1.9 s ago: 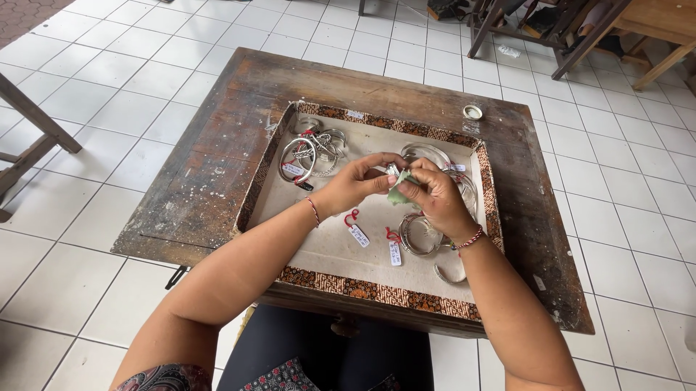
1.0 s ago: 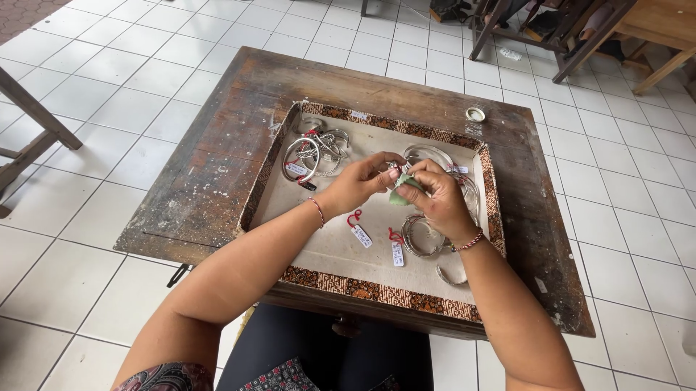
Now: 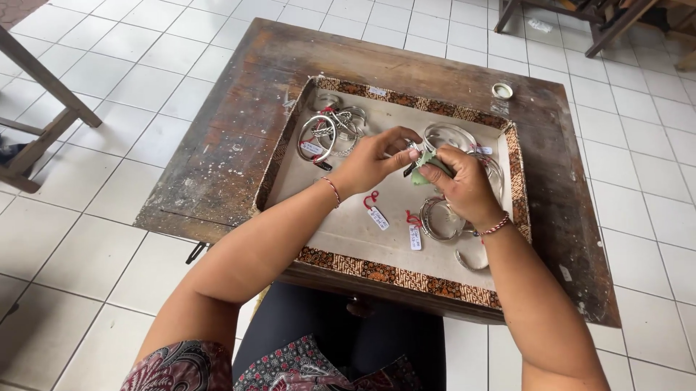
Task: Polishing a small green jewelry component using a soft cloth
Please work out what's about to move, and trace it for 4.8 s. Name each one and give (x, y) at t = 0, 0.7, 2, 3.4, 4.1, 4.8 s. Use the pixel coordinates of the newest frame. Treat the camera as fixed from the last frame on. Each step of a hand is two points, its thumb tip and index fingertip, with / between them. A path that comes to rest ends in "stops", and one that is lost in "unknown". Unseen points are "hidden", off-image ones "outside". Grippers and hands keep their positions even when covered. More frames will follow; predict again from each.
green polishing cloth: (426, 172) (427, 168) (436, 167) (440, 166) (443, 164) (440, 169)
left hand: (417, 154)/(419, 141) (425, 157)/(421, 137) (419, 151)/(422, 152) (420, 150)/(412, 169) (424, 157)/(423, 157) (422, 170)/(431, 161)
right hand: (420, 161)/(437, 179) (424, 165)/(436, 179) (434, 159)/(440, 176) (428, 164)/(436, 172) (441, 160)/(441, 161) (434, 161)/(438, 171)

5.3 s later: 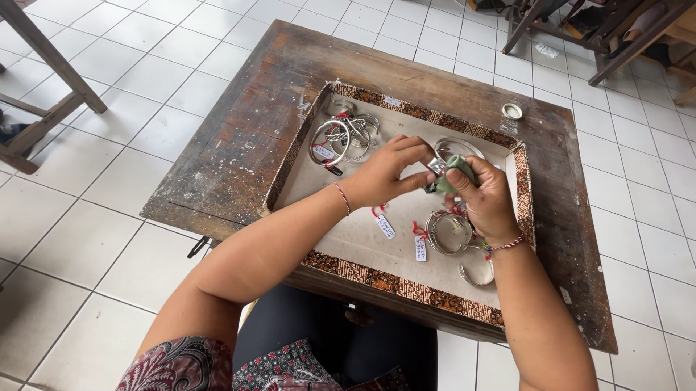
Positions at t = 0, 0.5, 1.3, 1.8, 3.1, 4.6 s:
green polishing cloth: (452, 174) (453, 171) (450, 175) (447, 170) (440, 181) (430, 184)
left hand: (435, 179)/(431, 168) (434, 174)/(429, 166) (430, 166)/(424, 173) (425, 156)/(424, 167) (427, 153)/(438, 147) (430, 160)/(440, 150)
right hand: (450, 169)/(449, 178) (443, 170)/(448, 173) (444, 168)/(443, 177) (445, 166)/(443, 174) (433, 175)/(443, 196) (428, 179)/(429, 186)

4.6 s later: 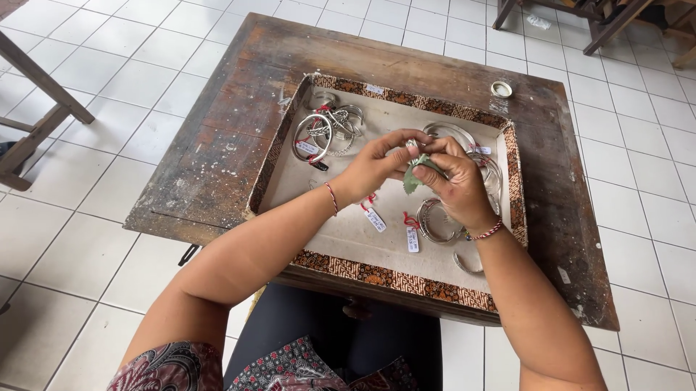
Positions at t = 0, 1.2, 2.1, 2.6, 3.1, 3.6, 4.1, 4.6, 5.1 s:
green polishing cloth: (418, 173) (416, 174) (418, 172) (421, 168) (431, 166) (429, 174) (424, 171) stops
right hand: (414, 168)/(417, 175) (412, 172)/(418, 180) (415, 169)/(423, 178) (421, 167)/(432, 185) (427, 161)/(433, 176) (422, 162)/(430, 181) (413, 162)/(429, 179) (417, 170)/(433, 179) (415, 169)/(437, 179)

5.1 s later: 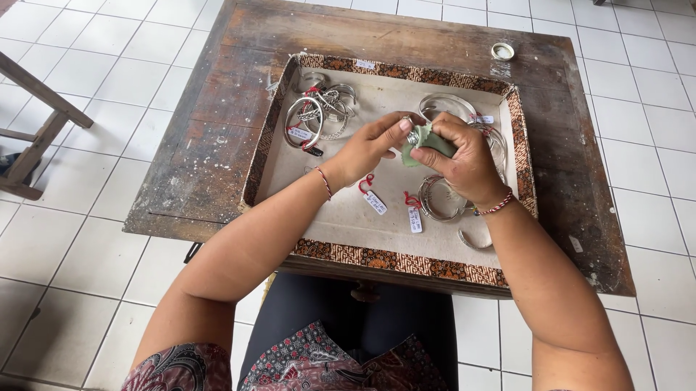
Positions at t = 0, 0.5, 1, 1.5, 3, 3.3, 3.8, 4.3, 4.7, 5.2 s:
green polishing cloth: (422, 144) (426, 143) (429, 150) (429, 147) (432, 139) (419, 143) (411, 152) (415, 159) (416, 153) (420, 159)
ornate silver bracelet: (414, 133) (414, 129) (419, 133) (418, 132) (414, 129) (404, 121) (406, 134) stops
left hand: (408, 122)/(420, 118) (411, 123)/(423, 114) (414, 129)/(423, 126) (409, 123)/(420, 131) (420, 131)/(428, 113) (414, 130)/(416, 111) (401, 113)/(417, 119) (404, 122)/(418, 125) (403, 119)/(415, 118) (406, 123)/(417, 126)
right hand: (411, 146)/(435, 154) (412, 147)/(438, 156) (420, 134)/(438, 158) (420, 136)/(434, 155) (422, 141)/(429, 152) (421, 133)/(417, 147) (414, 147)/(416, 161) (414, 141)/(418, 153) (412, 144)/(419, 156) (418, 141)/(426, 156)

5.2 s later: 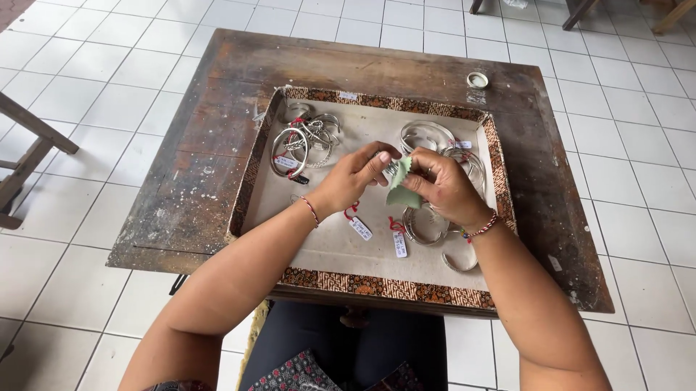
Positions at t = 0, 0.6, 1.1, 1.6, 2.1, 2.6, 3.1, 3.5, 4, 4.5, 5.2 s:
left hand: (388, 153)/(399, 155) (393, 159)/(403, 159) (391, 157)/(400, 156) (391, 155)/(401, 153) (397, 163)/(405, 156) (393, 161)/(403, 159) (390, 154)/(399, 153) (390, 155)/(399, 155) (389, 155)/(399, 153) (390, 157)/(400, 155) (392, 160)/(400, 157)

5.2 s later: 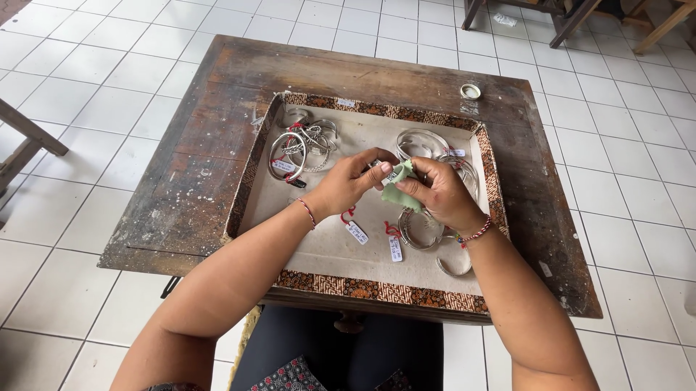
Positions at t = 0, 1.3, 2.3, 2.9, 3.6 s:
left hand: (389, 165)/(397, 163) (376, 149)/(392, 149) (390, 169)/(400, 162) (382, 157)/(392, 155) (393, 168)/(399, 160)

